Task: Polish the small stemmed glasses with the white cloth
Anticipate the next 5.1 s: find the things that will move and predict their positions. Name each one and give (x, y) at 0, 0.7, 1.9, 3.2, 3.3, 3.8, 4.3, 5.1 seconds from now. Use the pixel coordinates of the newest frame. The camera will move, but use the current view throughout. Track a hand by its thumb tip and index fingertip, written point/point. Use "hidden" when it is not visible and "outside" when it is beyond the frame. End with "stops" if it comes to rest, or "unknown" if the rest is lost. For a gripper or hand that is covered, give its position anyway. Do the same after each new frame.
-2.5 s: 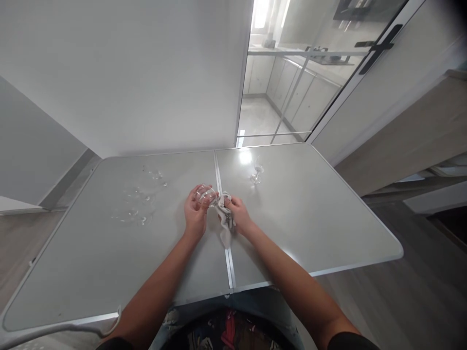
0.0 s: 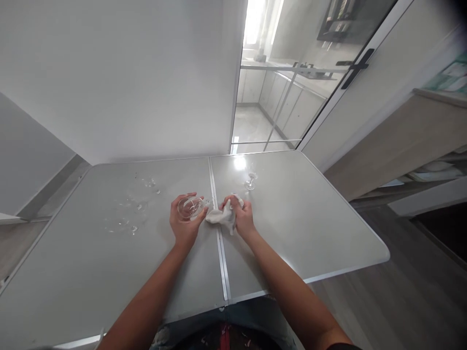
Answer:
white cloth: (223, 216) (232, 212) (281, 193) (299, 235) (301, 239) (251, 240) (218, 197) (227, 202)
small stemmed glass: (193, 208) (211, 211) (276, 177) (272, 177) stops
small stemmed glass: (123, 226) (123, 226) (123, 226) (123, 226) (123, 226) (138, 216) (205, 203) (217, 205)
left hand: (209, 209)/(190, 197) (223, 221)/(210, 200) (216, 211)/(217, 209) (141, 225)/(122, 233) (131, 231)/(99, 242) (148, 218)/(126, 213) (209, 210)/(204, 197) (218, 216)/(215, 199)
right hand: (231, 198)/(226, 201) (221, 216)/(222, 216) (272, 181)/(273, 183) unknown

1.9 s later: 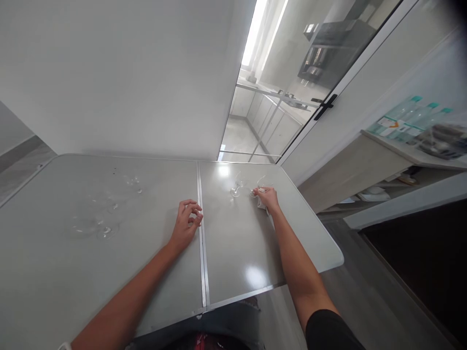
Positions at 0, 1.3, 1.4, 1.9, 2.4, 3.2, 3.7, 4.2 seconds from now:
white cloth: (261, 202) (275, 241) (277, 245) (233, 244) (205, 201) (213, 207) (209, 212) (209, 222)
small stemmed glass: (92, 227) (92, 227) (92, 227) (115, 215) (190, 207) (202, 210) (199, 213) (196, 221)
left hand: (201, 215)/(202, 213) (121, 224)/(96, 233) (107, 231)/(64, 243) (129, 217)/(102, 211) (194, 214)/(191, 200) (202, 220)/(201, 203) (200, 224)/(201, 209) (192, 226)/(192, 226)

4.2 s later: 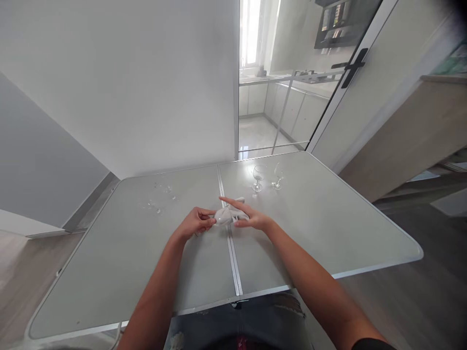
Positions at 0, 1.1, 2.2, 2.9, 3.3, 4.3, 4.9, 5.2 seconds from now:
white cloth: (229, 214) (231, 206) (231, 204) (242, 194) (227, 198) (225, 198) (228, 210) (222, 210)
small stemmed glass: (221, 216) (226, 208) (226, 207) (221, 205) (224, 208) (219, 208) (223, 213) (221, 212)
left hand: (216, 220)/(217, 220) (225, 218)/(224, 205) (225, 215)/(222, 202) (220, 209)/(221, 205) (221, 219)/(221, 222) (218, 214)/(218, 220) (220, 222)/(220, 226) (221, 221)/(222, 226)
right hand: (234, 220)/(222, 197) (237, 204)/(228, 192) (238, 200)/(232, 188) (247, 189)/(245, 184) (227, 220)/(220, 217) (223, 220)/(215, 210) (227, 207)/(227, 202) (230, 219)/(227, 212)

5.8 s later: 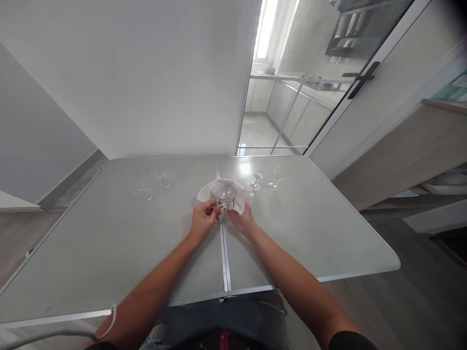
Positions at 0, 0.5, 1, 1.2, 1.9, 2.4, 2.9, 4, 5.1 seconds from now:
white cloth: (221, 205) (221, 205) (217, 217) (215, 213) (215, 220) (238, 190) (228, 199) (225, 199) (238, 217)
small stemmed glass: (225, 196) (217, 200) (210, 200) (208, 198) (209, 199) (200, 193) (210, 206) (205, 203) (240, 193)
left hand: (222, 206)/(223, 210) (218, 207)/(219, 216) (209, 198)/(210, 189) (209, 200)/(207, 188) (208, 200)/(208, 188) (201, 201)/(193, 184) (223, 210)/(215, 196) (217, 203)/(209, 197) (230, 213)/(224, 197)

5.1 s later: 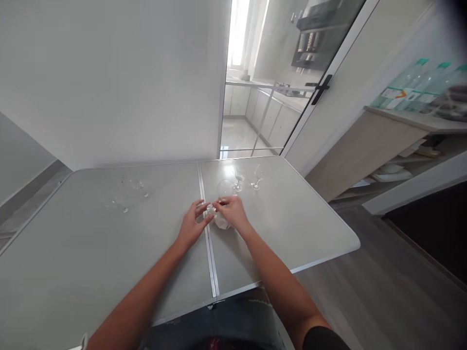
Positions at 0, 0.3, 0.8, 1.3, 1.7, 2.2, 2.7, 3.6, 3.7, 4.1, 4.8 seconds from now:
white cloth: (222, 220) (239, 214) (249, 214) (254, 218) (242, 245) (218, 239) (214, 222) (215, 198) (213, 196) (210, 208) (206, 212)
small stemmed glass: (221, 196) (236, 188) (241, 194) (238, 196) stops
small stemmed glass: (118, 203) (118, 203) (118, 203) (118, 203) (118, 203) (118, 203) (173, 201) (196, 205) (196, 205) (206, 211) (205, 214)
left hand: (214, 217)/(208, 201) (228, 239)/(232, 229) (227, 237)/(230, 232) (226, 239)/(228, 233) (171, 203)/(171, 203) (133, 200)/(90, 203) (179, 203)/(168, 189) (196, 212)/(194, 197) (198, 213)/(196, 198) (204, 221)/(205, 207) (204, 219)/(205, 212)
right hand: (215, 204)/(214, 209) (237, 200)/(236, 204) (246, 204)/(245, 205) (244, 208)/(251, 210) (228, 238)/(234, 240) (218, 230)/(208, 230) (218, 197)/(214, 200) (222, 203)/(222, 187) (218, 206)/(218, 187) (214, 219)/(207, 195) (215, 212)/(205, 196)

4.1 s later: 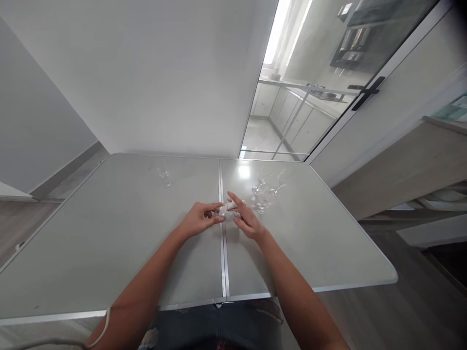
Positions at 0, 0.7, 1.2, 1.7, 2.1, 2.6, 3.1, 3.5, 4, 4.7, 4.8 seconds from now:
white cloth: (231, 207) (227, 211) (228, 213) (232, 213) (232, 217) (234, 209) (230, 210) (237, 203) (240, 204) (229, 200) (230, 199)
small stemmed glass: (224, 209) (223, 211) (223, 210) (225, 210) (225, 215) (227, 209) (224, 212) (229, 206) (230, 207) (225, 195) (225, 195)
left hand: (222, 219)/(224, 205) (223, 216)/(224, 210) (223, 215)/(222, 202) (223, 213)/(223, 207) (224, 221)/(228, 212) (224, 217)/(224, 215) (217, 212)/(218, 223) (220, 211)/(219, 214) (223, 212)/(220, 222) (218, 201)/(219, 212) (217, 200)/(218, 210)
right hand: (233, 219)/(229, 193) (237, 212)/(227, 194) (229, 220)/(227, 194) (230, 214)/(231, 190) (229, 224)/(226, 196) (232, 209)/(234, 188) (227, 223)/(226, 197) (239, 198)/(244, 181) (238, 201)/(242, 184) (243, 197)/(224, 193) (240, 200)/(223, 193)

